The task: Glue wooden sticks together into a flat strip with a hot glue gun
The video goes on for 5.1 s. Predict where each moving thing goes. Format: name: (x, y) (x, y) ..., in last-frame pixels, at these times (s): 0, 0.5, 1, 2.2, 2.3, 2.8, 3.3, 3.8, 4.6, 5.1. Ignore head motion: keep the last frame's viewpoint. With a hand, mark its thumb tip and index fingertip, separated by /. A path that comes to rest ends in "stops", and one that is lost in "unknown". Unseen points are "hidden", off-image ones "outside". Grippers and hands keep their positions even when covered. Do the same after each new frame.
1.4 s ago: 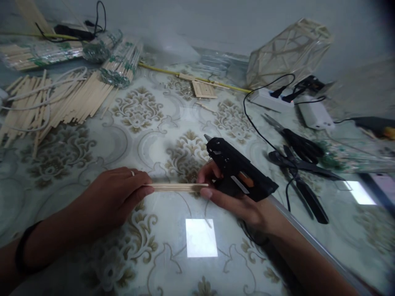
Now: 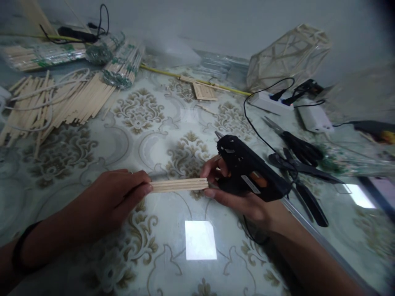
black hot glue gun: (252, 169) (260, 171) (259, 173) (260, 178) (255, 179) (263, 189) (264, 188) (265, 187) (256, 170) (253, 167)
left hand: (148, 185)/(144, 198) (149, 185)/(141, 200) (147, 186)/(140, 200) (149, 186)/(139, 200) (149, 185)/(141, 200) (149, 187)/(141, 202) (150, 187)/(141, 202) (155, 195)/(155, 190) (152, 190)/(151, 193) (151, 188)/(145, 196)
right hand: (200, 189)/(213, 183) (198, 188)/(210, 183) (198, 189)/(212, 184) (199, 192)/(212, 183) (198, 191)/(211, 183) (198, 198)/(201, 185) unknown

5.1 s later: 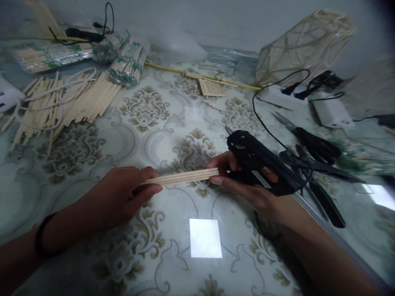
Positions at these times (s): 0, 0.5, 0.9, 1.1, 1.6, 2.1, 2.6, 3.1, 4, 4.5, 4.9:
black hot glue gun: (262, 164) (253, 166) (249, 163) (254, 160) (262, 157) (258, 158) (256, 162) (254, 161) (265, 165) (269, 168) (259, 168)
strip of wooden sticks: (181, 177) (181, 180) (181, 180) (182, 180) (185, 180) (184, 181) (182, 182) (183, 185) (188, 186) (192, 188) (189, 184)
left hand: (157, 185)/(151, 193) (157, 186)/(153, 192) (156, 186)/(153, 192) (156, 186)/(152, 193) (157, 185)/(143, 199) (158, 187)/(141, 200) (156, 188)/(145, 199) (153, 182)/(138, 200) (153, 186)/(137, 203) (154, 187)/(139, 205) (153, 184)/(137, 203)
right hand: (206, 177)/(231, 176) (205, 180)/(218, 177) (213, 170)/(218, 175) (218, 168)/(226, 174) (227, 173)/(233, 172) (226, 171)/(230, 174) (208, 180)/(229, 175) (211, 184)/(230, 174) (217, 182)/(230, 177) (236, 178)/(222, 179) (221, 174)/(217, 181)

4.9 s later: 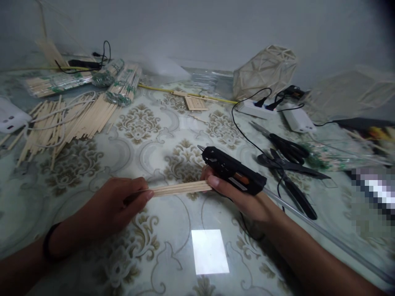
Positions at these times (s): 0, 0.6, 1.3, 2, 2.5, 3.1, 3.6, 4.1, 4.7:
black hot glue gun: (233, 171) (234, 167) (255, 151) (260, 150) (263, 150) (249, 153) (245, 155) (245, 154) (249, 151)
strip of wooden sticks: (178, 188) (177, 185) (182, 169) (183, 170) (184, 169) (179, 166) (176, 167) (176, 169) (178, 171)
left hand: (148, 190)/(134, 208) (147, 188)/(139, 203) (142, 178)/(135, 195) (141, 181)/(122, 199) (141, 176)/(128, 194) (141, 172)/(140, 176) (140, 171)/(137, 177) (141, 175)/(133, 186) (143, 179)/(139, 188)
right hand: (204, 177)/(203, 184) (200, 174)/(203, 179) (221, 149)/(223, 157) (224, 147)/(228, 157) (224, 149)/(231, 159) (220, 151)/(223, 159) (216, 153)/(216, 163) (217, 153)/(217, 161) (220, 155)/(224, 164)

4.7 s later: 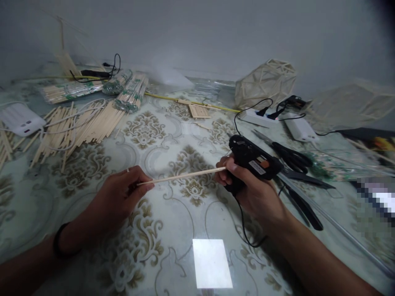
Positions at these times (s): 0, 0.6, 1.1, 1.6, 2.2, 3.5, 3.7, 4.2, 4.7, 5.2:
black hot glue gun: (253, 160) (253, 161) (247, 160) (235, 171) (223, 182) (222, 179) (220, 186) (214, 201) (215, 198) (210, 206)
strip of wooden sticks: (183, 176) (184, 176) (186, 185) (174, 164) (181, 171) (181, 172) (182, 172) (184, 178) stops
left hand: (149, 183)/(145, 192) (151, 184)/(144, 194) (158, 201)/(149, 212) (153, 188)/(142, 199) (159, 195)/(140, 206) (158, 195)/(142, 207) (159, 196)/(144, 208) (165, 221)/(156, 217) (165, 217)/(157, 216) (166, 226)/(155, 219)

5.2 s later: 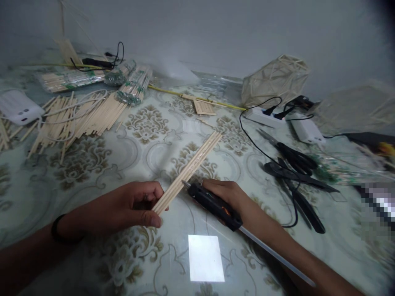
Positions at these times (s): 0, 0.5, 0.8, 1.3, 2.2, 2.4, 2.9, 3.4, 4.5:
black hot glue gun: (213, 205) (219, 195) (212, 206) (212, 207) (221, 194) (209, 208) (208, 203) (201, 219) (209, 206)
left hand: (167, 223)/(156, 216) (167, 226)/(154, 218) (169, 224)/(154, 217) (168, 226)/(152, 219) (167, 225)/(151, 218) (167, 226)/(152, 218) (168, 228)/(153, 219) stops
right hand: (196, 203)/(213, 211) (200, 196)/(211, 202) (196, 201)/(214, 211) (195, 203)/(209, 211) (201, 193)/(211, 201) (193, 204)/(208, 214) (197, 200)/(209, 211) (190, 212)/(199, 222) (196, 201)/(210, 213)

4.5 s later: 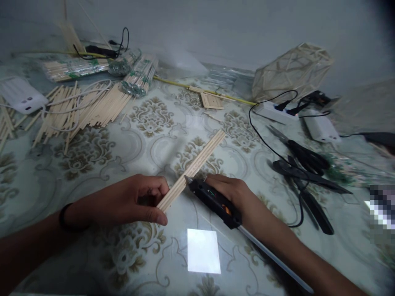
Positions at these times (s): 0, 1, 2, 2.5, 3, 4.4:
black hot glue gun: (214, 201) (212, 204) (217, 197) (230, 187) (242, 176) (222, 191)
right hand: (201, 196)/(215, 208) (200, 197)/(211, 209) (206, 191)/(217, 203) (215, 182)/(223, 192) (222, 175)/(233, 185) (212, 185)/(218, 195)

